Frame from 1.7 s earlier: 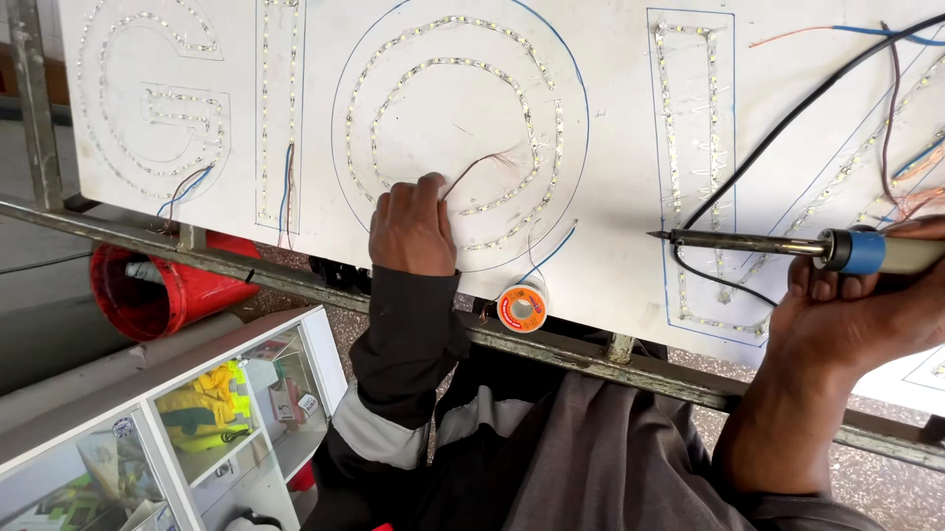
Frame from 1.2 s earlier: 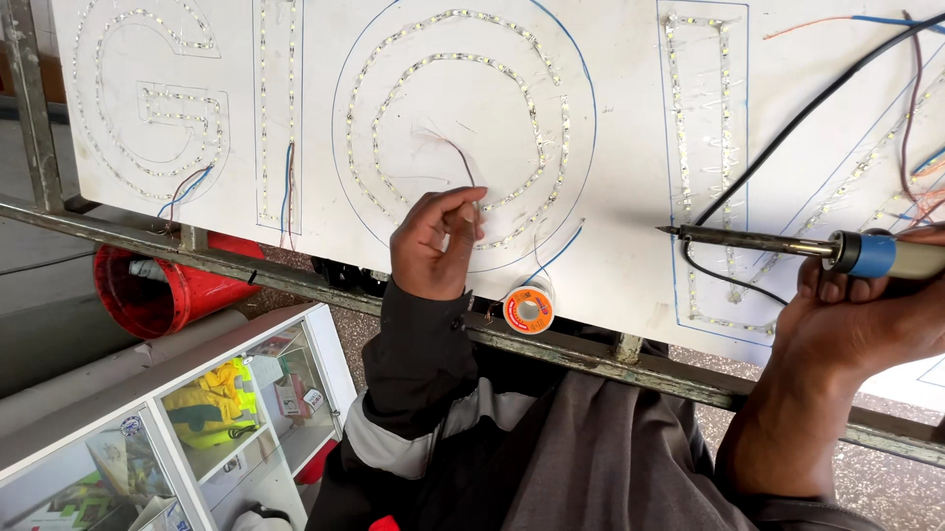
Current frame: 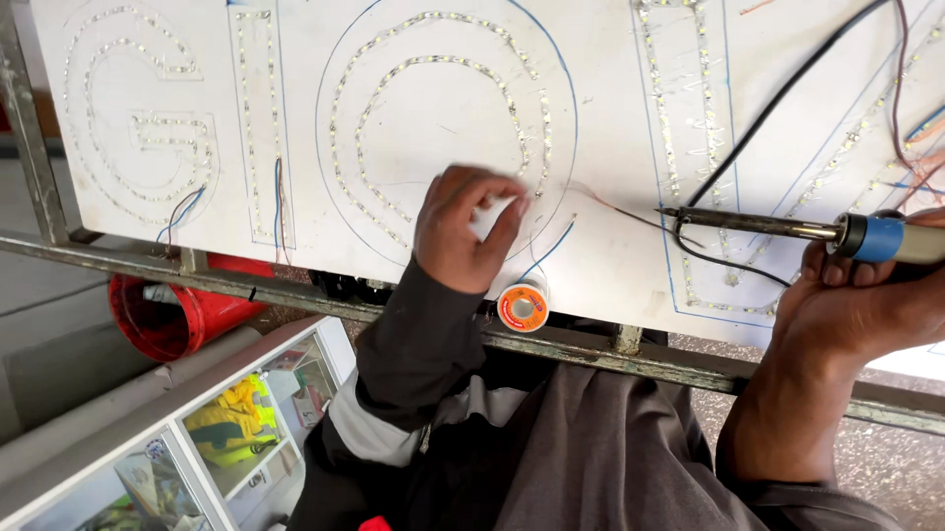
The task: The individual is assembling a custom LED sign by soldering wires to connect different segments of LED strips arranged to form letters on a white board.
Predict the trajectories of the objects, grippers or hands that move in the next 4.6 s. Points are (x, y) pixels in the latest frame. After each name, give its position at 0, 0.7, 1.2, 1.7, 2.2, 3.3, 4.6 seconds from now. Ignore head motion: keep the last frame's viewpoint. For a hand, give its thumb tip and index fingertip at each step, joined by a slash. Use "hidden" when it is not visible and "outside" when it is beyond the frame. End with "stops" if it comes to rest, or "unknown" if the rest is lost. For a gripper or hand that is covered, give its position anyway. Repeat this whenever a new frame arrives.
soldering iron with blue and beige handle: (868, 237) (882, 241) outside outside (933, 104) (675, 84) (669, 95)
short brown wire: (638, 218) (638, 218) (638, 218) (673, 212) (466, 197) (459, 154) (435, 147)
short blue wire: (551, 251) (551, 212) (718, 236) (745, 245) stops
left hand: (519, 201)/(523, 196) (541, 232)/(545, 225) (701, 248)/(701, 220) (625, 215)/(628, 207) (468, 234)/(471, 222) (508, 208)/(506, 212) (504, 212)/(501, 216)
right hand: (941, 242)/(894, 278) outside/(915, 251) outside unknown

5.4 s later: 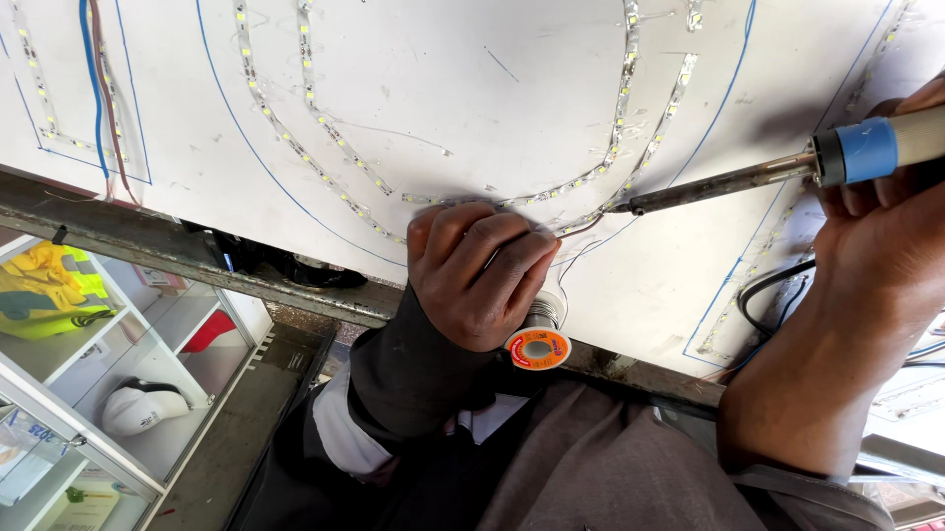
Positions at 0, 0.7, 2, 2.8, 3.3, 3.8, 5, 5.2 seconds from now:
soldering iron with blue and beige handle: (853, 152) (854, 155) (855, 160) (869, 160) (922, 186) (939, 264) outside outside
short brown wire: (570, 232) (569, 231) (566, 231) (566, 233) (566, 234) (566, 238) (547, 257) (565, 275)
left hand: (552, 234)/(548, 242) (550, 231)/(545, 240) (547, 232)/(545, 241) (547, 232)/(546, 242) (548, 235)/(545, 245) (551, 242)/(549, 255) (478, 297)/(487, 303) (495, 321)/(497, 331)
right hand: (934, 131)/(903, 155) (933, 132)/(902, 149) (919, 138)/(905, 194) (922, 143)/(918, 207) (940, 174)/outside outside outside outside

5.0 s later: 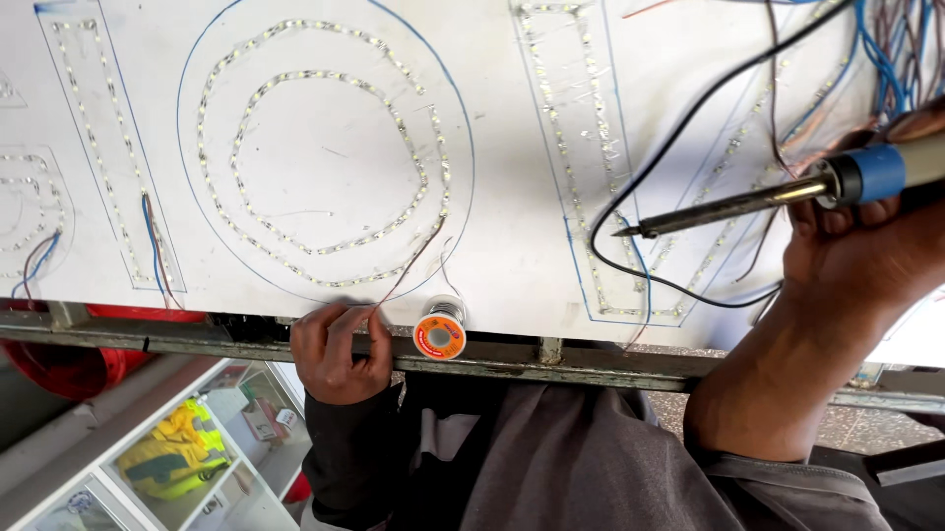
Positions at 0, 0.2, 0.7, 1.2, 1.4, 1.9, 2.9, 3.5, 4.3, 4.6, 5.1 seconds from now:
soldering iron with blue and beige handle: (864, 174) (879, 165) (867, 157) (860, 152) outside outside outside outside outside outside outside
left hand: (369, 309)/(368, 308) (366, 316)/(365, 321) (369, 329)/(364, 330) (369, 339)/(358, 347) (330, 337)/(318, 344) (741, 328)/(742, 315) outside (805, 44)/(810, 38) (877, 48)/(888, 41) outside outside
right hand: (943, 152)/(893, 165) (917, 149)/(898, 190) unknown

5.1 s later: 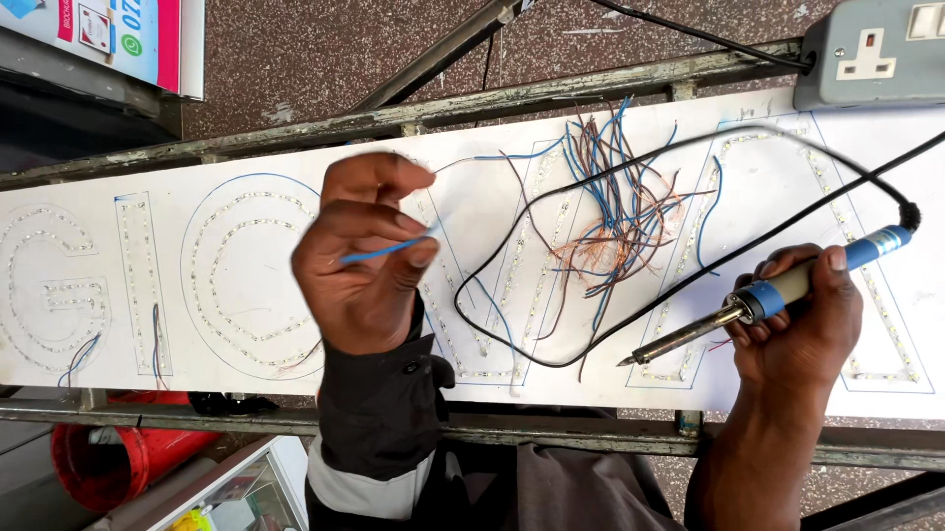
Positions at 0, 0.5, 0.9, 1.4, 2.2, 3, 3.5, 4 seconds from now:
soldering iron with blue and beige handle: (759, 301) (726, 306) (606, 332) (369, 264) (357, 275) (299, 274) (344, 260) (344, 236)
short blue wire: (381, 252) (356, 282) (309, 342) (327, 358) (346, 359) (266, 358) (283, 343) (311, 335)
left hand: (428, 235)/(413, 230) (372, 300)/(382, 296) (310, 362)/(327, 349) (324, 368)/(332, 367) (306, 393)/(333, 375) (269, 378)/(258, 355) (281, 351)/(275, 347) (308, 342)/(304, 339)
right hand: (837, 252)/(774, 284) (800, 262)/(745, 288) (663, 286)/(623, 311) (399, 282)/(392, 253) (390, 271)/(380, 265) (331, 272)/(313, 257) (374, 247)/(354, 238) (335, 189)/(353, 220)

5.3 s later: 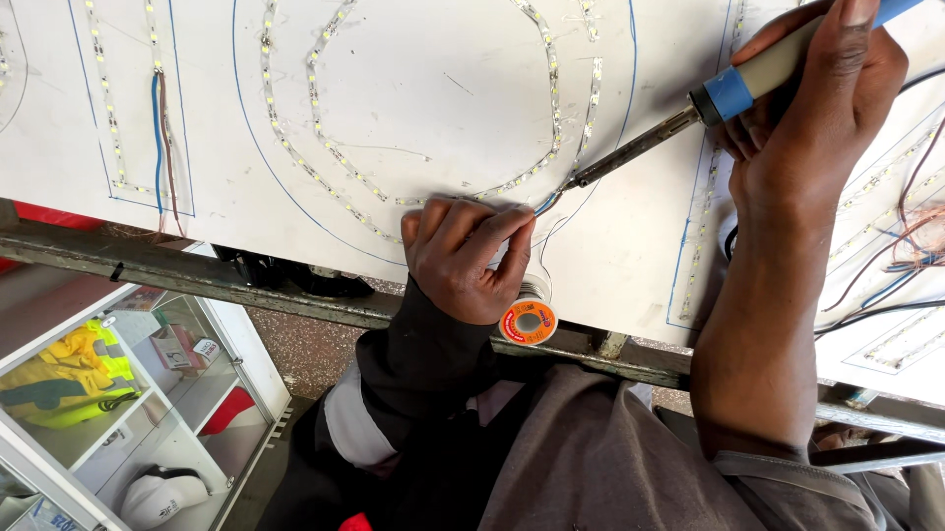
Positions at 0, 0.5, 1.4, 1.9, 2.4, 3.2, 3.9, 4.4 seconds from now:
right hand: outside/(745, 66) (859, 1)/(743, 70) (856, 11)/(748, 71) (853, 9)/(745, 71) (854, 12)/(744, 69) (852, 9)/(752, 71) (839, 16)/(751, 75) (838, 14)/(750, 76)

